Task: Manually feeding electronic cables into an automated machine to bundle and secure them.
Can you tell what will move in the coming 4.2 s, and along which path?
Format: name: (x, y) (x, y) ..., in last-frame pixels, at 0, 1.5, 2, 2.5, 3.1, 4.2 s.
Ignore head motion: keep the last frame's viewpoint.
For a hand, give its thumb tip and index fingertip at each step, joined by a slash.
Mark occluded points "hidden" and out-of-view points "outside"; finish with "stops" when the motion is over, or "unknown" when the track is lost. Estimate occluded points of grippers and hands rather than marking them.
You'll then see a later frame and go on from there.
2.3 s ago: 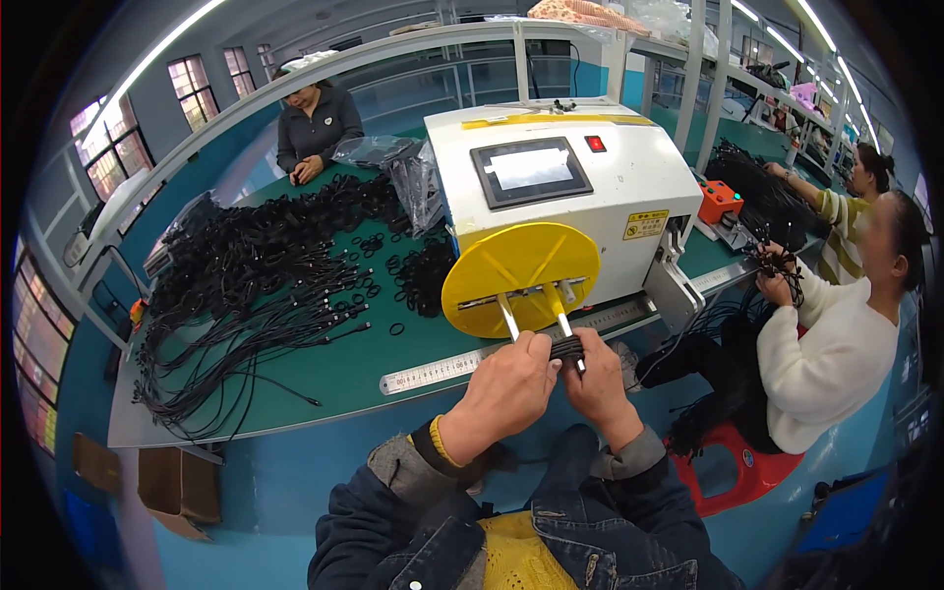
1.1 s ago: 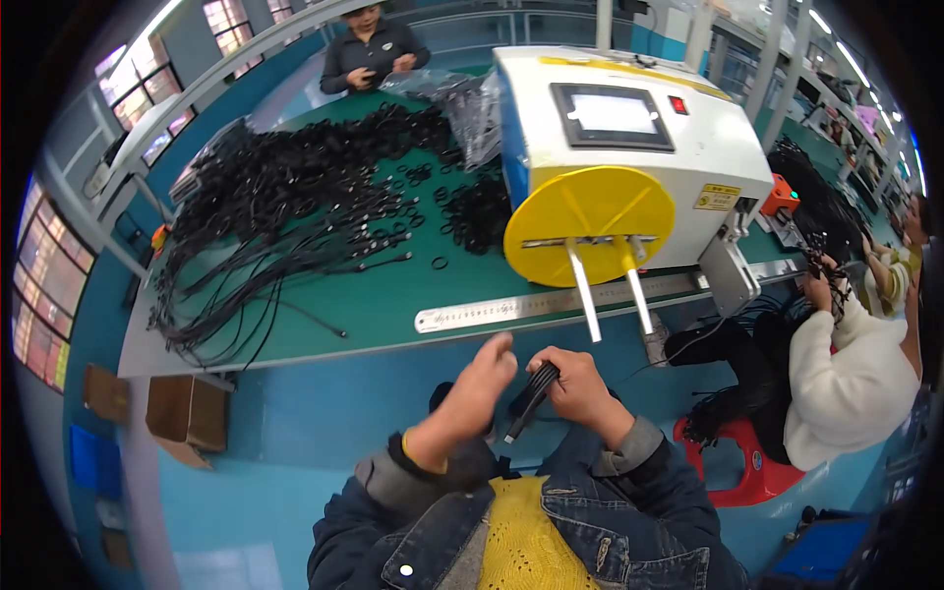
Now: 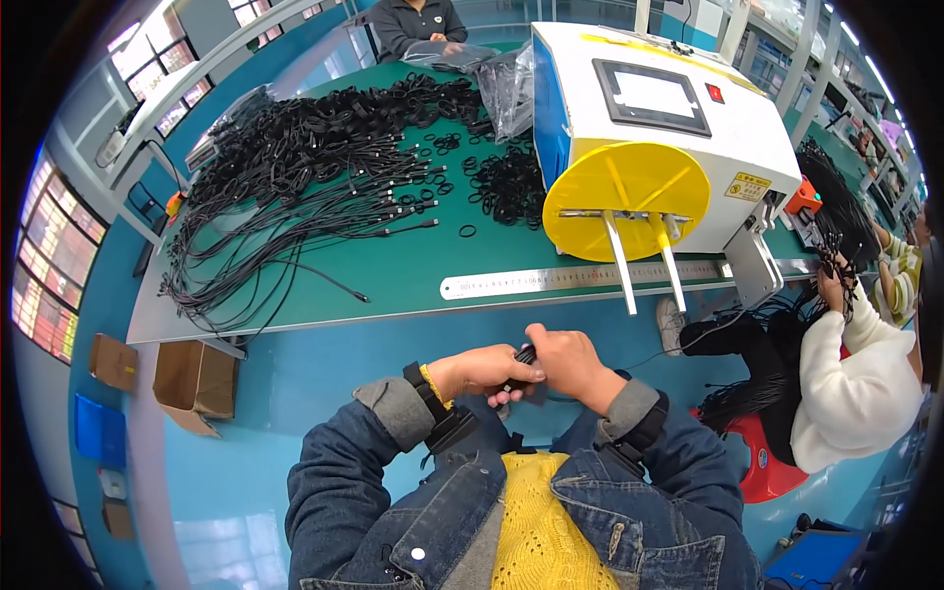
black coiled cable: (521, 366) (412, 311) (487, 313) (531, 332) (521, 326) (467, 318)
black rubber band: (466, 230) (459, 235) (508, 325) (554, 332) hidden hidden
left hand: (545, 377)/(531, 389) (431, 317)/(437, 309) (508, 326)/(510, 329) (545, 350)/(546, 344) (536, 349)/(537, 322) (469, 324)/(494, 316)
right hand: (530, 358)/(533, 345) (466, 236)/(468, 229) (522, 325)/(515, 329) (554, 345)/(547, 307) (550, 318)/(546, 313) (564, 356)/(564, 367)

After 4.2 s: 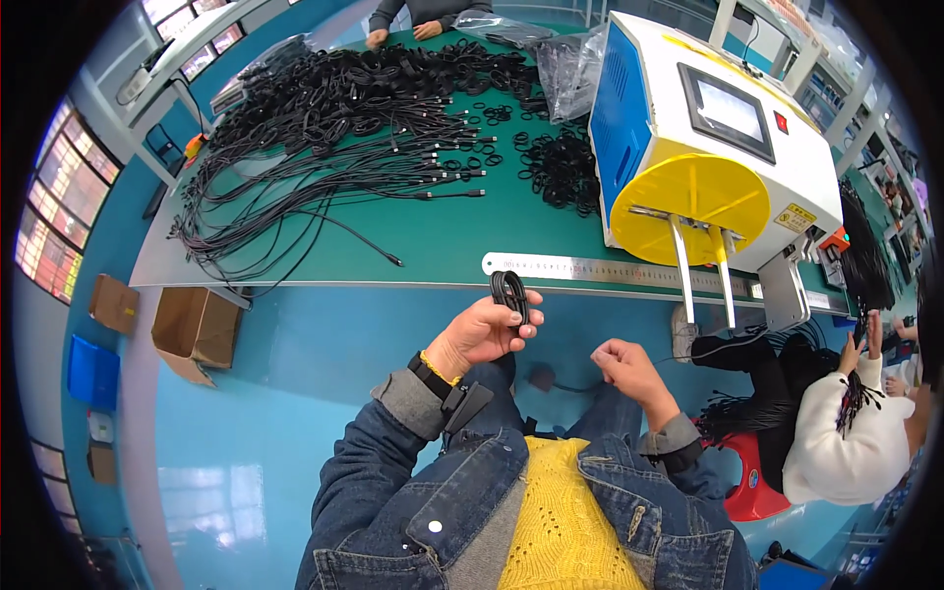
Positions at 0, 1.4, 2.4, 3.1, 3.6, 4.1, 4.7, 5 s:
black coiled cable: (509, 296) (524, 328) (365, 89) hidden hidden hidden hidden hidden
black cable with connectors: hidden hidden hidden (306, 199) (460, 275) (600, 287) (597, 241) (597, 244)
left hand: (511, 303)/(537, 298) (543, 331)/(553, 325) (378, 107)/(385, 108) (362, 188)/(362, 183) (523, 320)/(536, 311) (683, 298)/(696, 277) (666, 239)/(671, 228) (661, 237)/(665, 225)
right hand: (596, 349)/(593, 359) (518, 355)/(527, 294) (574, 400)/(573, 370) (569, 399)/(569, 371) (624, 421)/(601, 398) (755, 318)/(769, 304) (703, 254)/(708, 260) (682, 306)/(684, 317)

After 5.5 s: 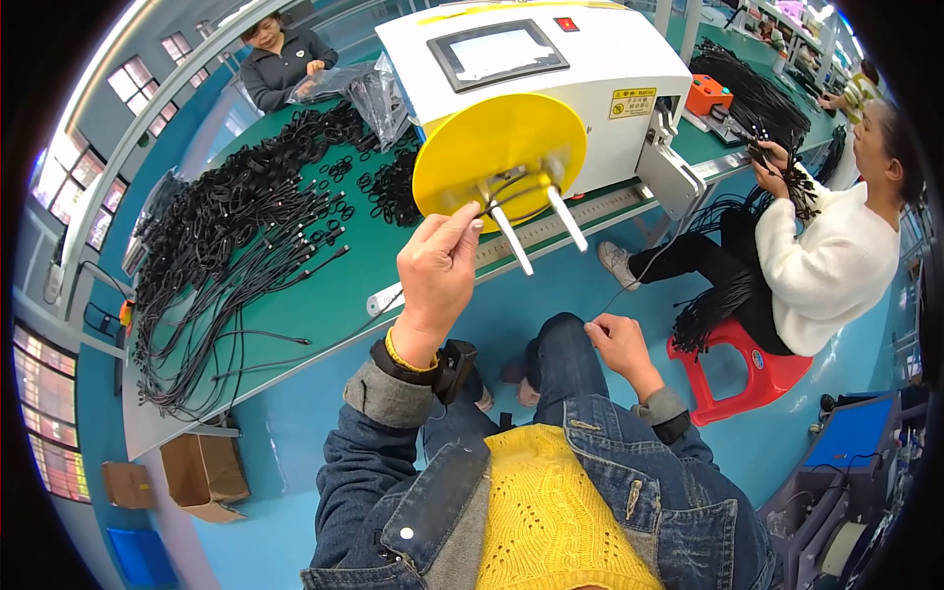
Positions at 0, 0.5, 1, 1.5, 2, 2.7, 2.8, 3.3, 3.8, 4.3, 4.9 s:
black cable with connectors: (465, 224) (512, 220) (547, 220) (538, 226) (550, 227) (548, 222) (551, 223) (563, 241) (493, 346) (478, 379) (465, 361)
left hand: (477, 226)/(473, 207) (492, 262)/(488, 240) (542, 239)/(544, 213) (521, 238)/(494, 185) (544, 238)/(537, 210) (535, 244)/(521, 191) (538, 243)/(523, 189) (552, 272)/(548, 225) (500, 346)/(489, 306) (501, 386)/(497, 387) (484, 363)/(488, 377)
right hand: (588, 327)/(592, 332) (588, 333)/(591, 336) (569, 251)/(574, 246) (548, 248)/(556, 167) (542, 245)/(559, 200) (547, 232)/(559, 194) (546, 231)/(560, 192) (561, 248)/(566, 227) (500, 329)/(494, 314) (486, 353)/(481, 340) (473, 350)/(465, 340)

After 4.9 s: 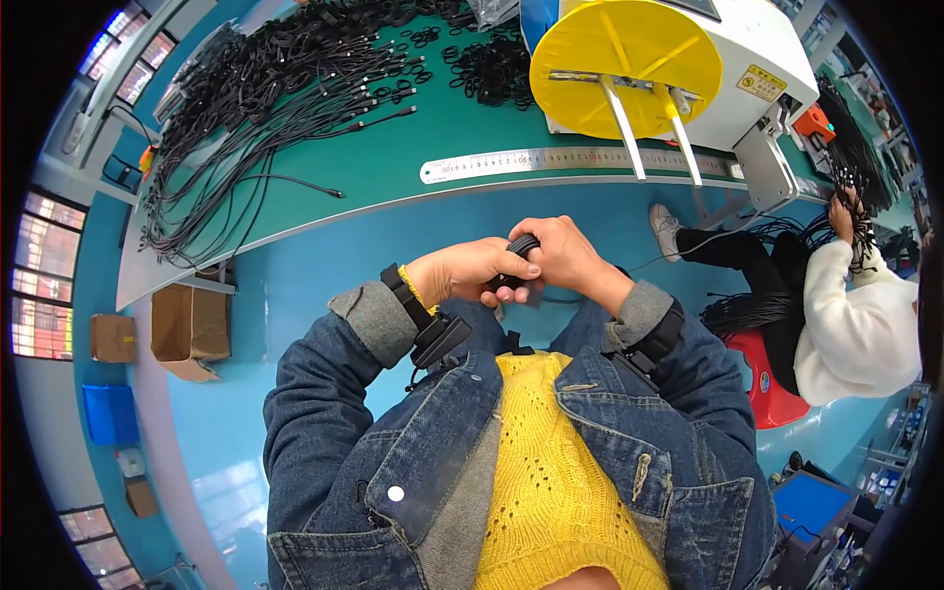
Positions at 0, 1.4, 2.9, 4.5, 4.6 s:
black cable with connectors: (515, 260) (367, 195) (431, 114) (501, 221) (499, 220)
black rubber band: hidden (441, 67) (465, 124) hidden hidden
pair of black rubber bands: hidden (441, 85) hidden (461, 125) (461, 125)
left hand: (538, 267)/(535, 284) (390, 195)/(392, 195) (458, 124)/(456, 117) (504, 241)/(504, 190) (504, 241)/(505, 189)
right hand: (525, 251)/(519, 239) (443, 64)/(439, 68) (478, 113)/(476, 121) (491, 250)/(488, 197) (490, 245)/(489, 198)

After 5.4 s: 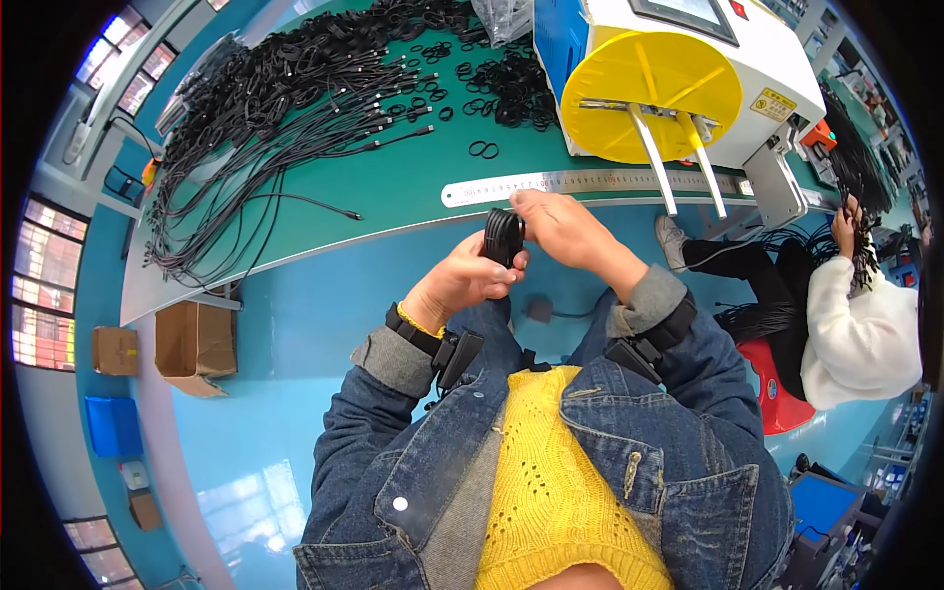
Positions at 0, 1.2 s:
left hand: (502, 258)/(531, 241) (548, 277)/(543, 260)
right hand: (515, 205)/(513, 213) (496, 249)/(525, 242)

